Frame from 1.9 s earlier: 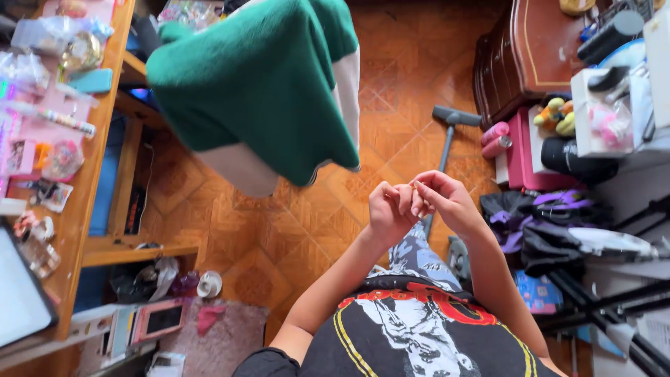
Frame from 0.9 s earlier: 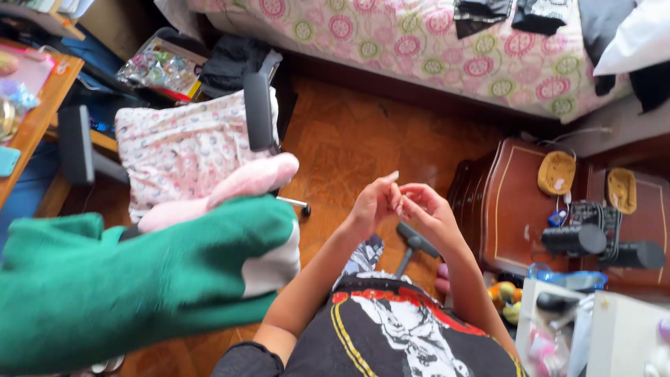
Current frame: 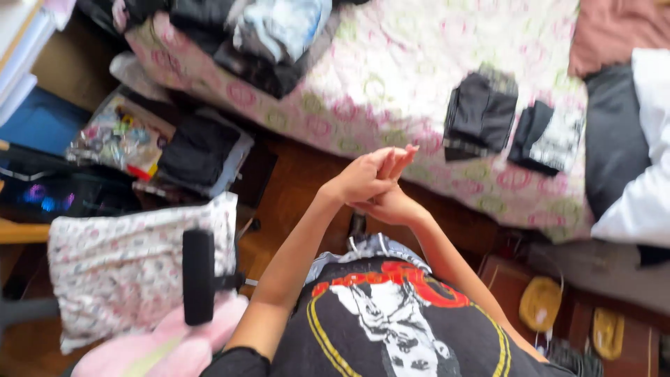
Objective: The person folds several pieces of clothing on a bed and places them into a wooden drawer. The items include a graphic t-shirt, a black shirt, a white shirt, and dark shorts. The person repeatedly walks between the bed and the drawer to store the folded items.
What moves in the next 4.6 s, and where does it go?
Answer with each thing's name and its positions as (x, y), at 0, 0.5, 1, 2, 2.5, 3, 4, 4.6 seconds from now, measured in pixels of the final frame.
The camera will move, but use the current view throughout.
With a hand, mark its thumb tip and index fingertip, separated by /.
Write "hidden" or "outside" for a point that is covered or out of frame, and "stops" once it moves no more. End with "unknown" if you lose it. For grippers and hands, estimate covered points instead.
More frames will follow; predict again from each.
black folded garment: hidden outside outside outside outside outside (395, 45) (405, 71)
left hand: (389, 184)/(402, 152) (365, 70)/(369, 80) outside outside outside outside (357, 15)/(378, 4) (402, 20)/(405, 7)
right hand: (356, 205)/(356, 189) (382, 77)/(377, 65) outside outside outside outside (417, 20)/(419, 6) (454, 33)/(448, 25)

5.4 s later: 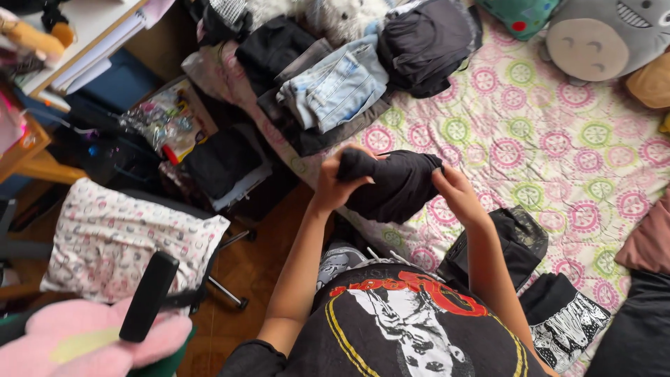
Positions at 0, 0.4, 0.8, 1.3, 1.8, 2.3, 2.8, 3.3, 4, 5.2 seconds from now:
black folded garment: (392, 184) (375, 208) (365, 195) (345, 190) (342, 203) (330, 208) (331, 226) (166, 374) outside outside
left hand: (382, 182)/(373, 170) (343, 183)/(333, 187) (320, 162)/(309, 176) (325, 195)/(304, 168) (307, 195)/(307, 189) (318, 191)/(322, 184) (307, 212)/(312, 210) outside/(135, 369) outside outside
right hand: (432, 172)/(426, 170) (438, 159)/(420, 162) (420, 204)/(405, 190) (377, 182)/(379, 181) (373, 193)/(377, 175) (366, 189)/(354, 173) (341, 214)/(338, 201) (171, 351)/(166, 336) outside outside

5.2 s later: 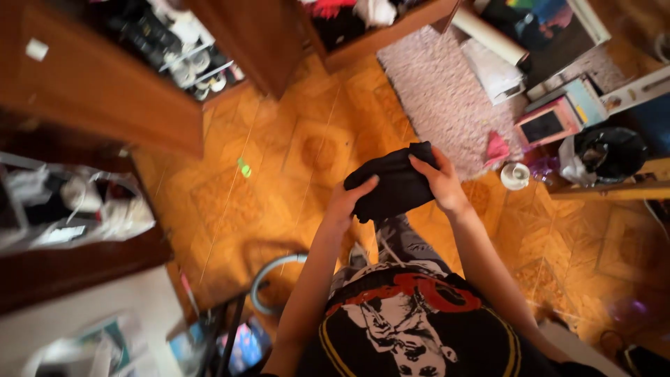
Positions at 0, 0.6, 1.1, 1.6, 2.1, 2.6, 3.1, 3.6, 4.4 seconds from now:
black folded garment: (393, 182) (403, 1) outside outside outside outside outside outside outside
left hand: (379, 177)/(368, 175) outside outside outside outside outside outside/(395, 5) outside outside
right hand: (408, 154)/(411, 148) outside outside outside outside outside outside outside outside

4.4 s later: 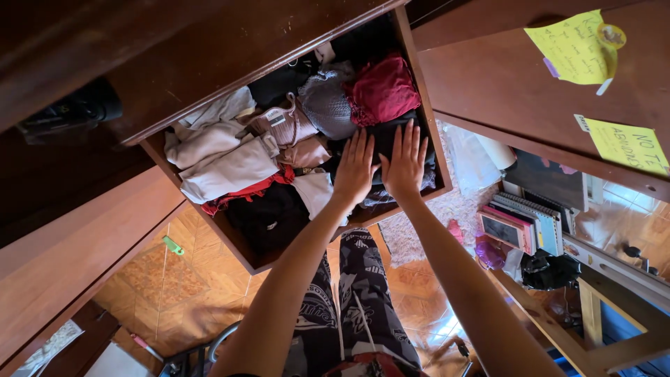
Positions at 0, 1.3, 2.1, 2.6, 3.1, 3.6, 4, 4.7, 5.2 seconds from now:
black folded garment: (385, 147) (408, 218) hidden hidden hidden hidden hidden hidden hidden
left hand: (378, 163)/(373, 134) (388, 281)/(381, 265) outside outside outside outside outside outside outside
right hand: (379, 151)/(398, 125) (464, 322)/(475, 316) outside outside outside outside outside outside outside

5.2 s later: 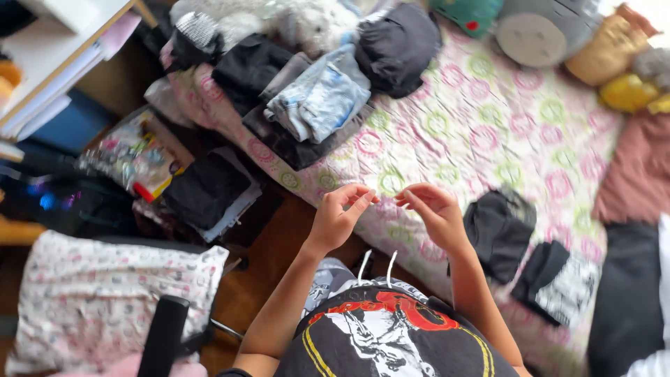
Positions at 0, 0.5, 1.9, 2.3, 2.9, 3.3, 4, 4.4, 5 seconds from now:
dark gray folded garment: (398, 44) (398, 44) (395, 49) (390, 42) (403, 119) (421, 144) (406, 184) stops
left hand: (372, 194)/(376, 201) (351, 91)/(357, 100) (361, 37)/(365, 45) (352, 44)/(356, 51) (395, 103)/(393, 104) (412, 138)/(409, 130) (378, 209)/(378, 206) (381, 197)/(373, 191) (399, 172)/(388, 170)
right hand: (407, 196)/(401, 193) (380, 98)/(376, 100) (410, 45)/(413, 57) (406, 47)/(411, 41) (429, 118)/(430, 109) (442, 142)/(446, 132) (425, 217)/(423, 209) (422, 185)/(434, 186) (419, 178)/(424, 179)

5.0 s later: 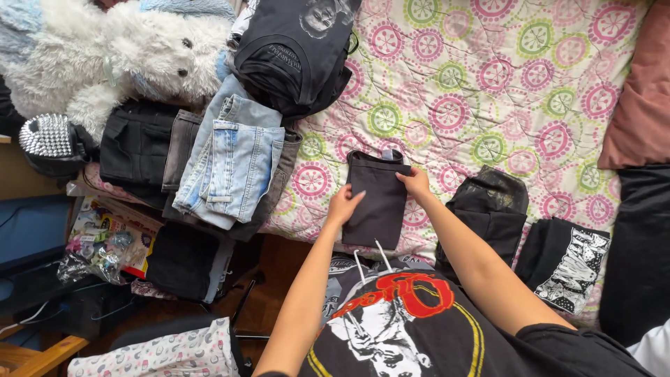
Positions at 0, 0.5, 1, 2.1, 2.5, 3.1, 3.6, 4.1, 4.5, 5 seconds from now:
dark gray folded garment: (376, 201) (374, 196) (373, 190) (376, 170) (372, 175) (377, 183) (364, 206) (315, 279) (270, 364) outside
left hand: (364, 195)/(352, 188) (354, 166)/(347, 159) (354, 211)/(346, 213) (355, 165)/(353, 172) (350, 168)/(346, 178) (320, 161)/(329, 170) (308, 217)/(311, 203) (290, 324)/(287, 322) outside outside
right hand: (393, 175)/(400, 171) (398, 166)/(403, 160) (379, 216)/(386, 209) (394, 166)/(395, 166) (394, 161)/(401, 160) (378, 187)/(373, 174) (386, 201)/(379, 191) (335, 253)/(327, 246) (292, 316)/(284, 313) outside

